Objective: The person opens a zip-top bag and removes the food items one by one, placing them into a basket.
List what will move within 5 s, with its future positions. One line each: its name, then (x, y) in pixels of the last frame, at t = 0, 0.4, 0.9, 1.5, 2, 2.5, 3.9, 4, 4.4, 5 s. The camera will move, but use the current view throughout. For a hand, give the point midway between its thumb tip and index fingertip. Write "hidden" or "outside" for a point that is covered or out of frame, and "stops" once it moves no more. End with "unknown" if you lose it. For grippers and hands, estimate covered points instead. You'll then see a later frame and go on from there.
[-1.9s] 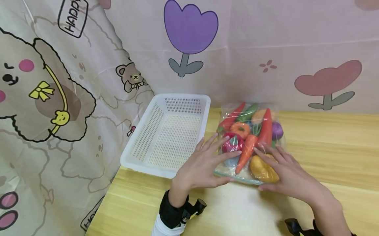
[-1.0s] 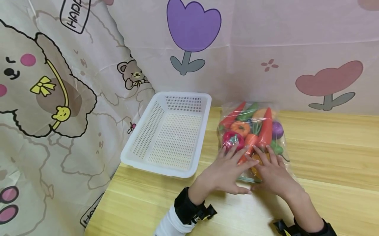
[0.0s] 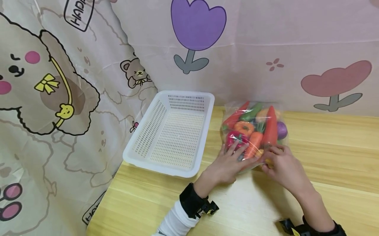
clear zip-top bag of toy vegetables: (256, 136) (256, 135) (254, 138) (256, 137) (261, 139) (266, 138) (268, 140) (269, 139) (269, 139) (269, 142)
yellow toy pumpkin: (266, 159) (266, 155) (266, 165) (264, 161) (271, 154) (275, 151) (273, 159) (275, 159) (276, 158) hidden
orange toy carrot with green leaves: (254, 144) (256, 142) (256, 143) (257, 141) (259, 136) (260, 135) (266, 138) (268, 137) (269, 135) (271, 142)
red toy bell pepper: (237, 142) (237, 141) (236, 140) (239, 134) (241, 137) (242, 138) (246, 139) (247, 140) stops
left hand: (252, 168) (255, 162) (245, 152) (242, 148) (235, 140) (234, 144) (245, 150) (242, 149) (237, 145) (247, 155)
right hand: (269, 166) (273, 162) (267, 163) (275, 164) (299, 151) (313, 139) (279, 153) (284, 152) (284, 151) (257, 158)

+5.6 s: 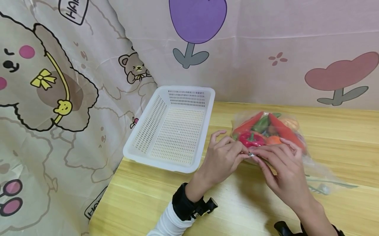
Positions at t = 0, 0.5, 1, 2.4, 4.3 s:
yellow toy pumpkin: hidden (275, 160) (275, 160) (278, 151) (270, 151)
orange toy carrot with green leaves: (273, 141) (272, 140) (269, 139) (264, 135) (249, 149)
red toy bell pepper: (251, 140) (251, 140) (248, 137) (244, 136) (240, 143)
left hand: (251, 156) (247, 151) (241, 146) (227, 137) (225, 139)
right hand: (258, 158) (267, 156) (279, 152) (318, 146) (354, 143)

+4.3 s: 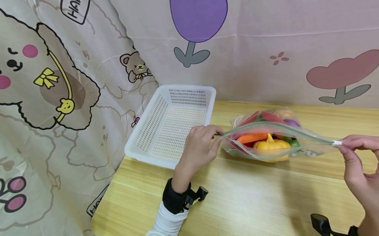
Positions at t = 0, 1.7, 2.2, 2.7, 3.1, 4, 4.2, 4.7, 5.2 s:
clear zip-top bag of toy vegetables: (269, 134) (267, 146) (269, 144) (270, 141) stops
yellow toy pumpkin: (271, 149) hidden hidden hidden (256, 170) (224, 169) (197, 145) (187, 149) (185, 152)
left hand: (226, 137) (264, 176) unknown
right hand: (355, 141) (287, 182) (277, 187) (274, 184) (276, 184) (280, 180) stops

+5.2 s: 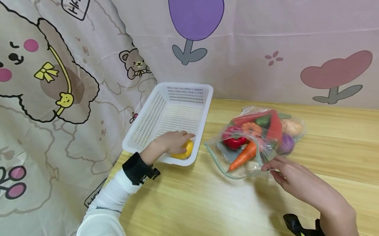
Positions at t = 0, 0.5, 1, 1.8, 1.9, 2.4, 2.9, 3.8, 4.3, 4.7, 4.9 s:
orange toy carrot with green leaves: (245, 155) (245, 155) (245, 155) (248, 152) (249, 152) (247, 153) (244, 154) (188, 138) (177, 135) (178, 120) (182, 116)
left hand: (193, 145) (200, 148) (236, 164) (250, 165) (250, 163) (252, 153) (249, 157) (198, 143) (184, 137) (194, 133) (213, 142)

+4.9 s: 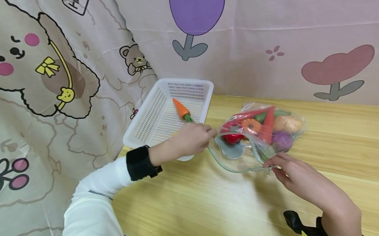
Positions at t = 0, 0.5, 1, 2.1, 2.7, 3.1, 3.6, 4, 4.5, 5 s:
red toy bell pepper: (232, 133) (232, 133) hidden hidden (248, 154) (227, 149) (189, 137) (186, 140) (185, 121) (189, 117)
left hand: (213, 138) (244, 151) (246, 142) (254, 158) (251, 164) (231, 156) (193, 143) (191, 147) (189, 129) (196, 130)
right hand: (274, 172) (273, 174) (262, 177) (269, 176) (273, 173) (274, 171) (275, 171) (275, 171) (277, 172) (278, 173)

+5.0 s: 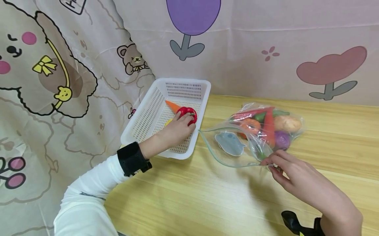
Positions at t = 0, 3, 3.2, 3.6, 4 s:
small orange toy pumpkin: (249, 128) hidden hidden (222, 141) (189, 130)
right hand: (273, 170) (252, 176) (254, 175) stops

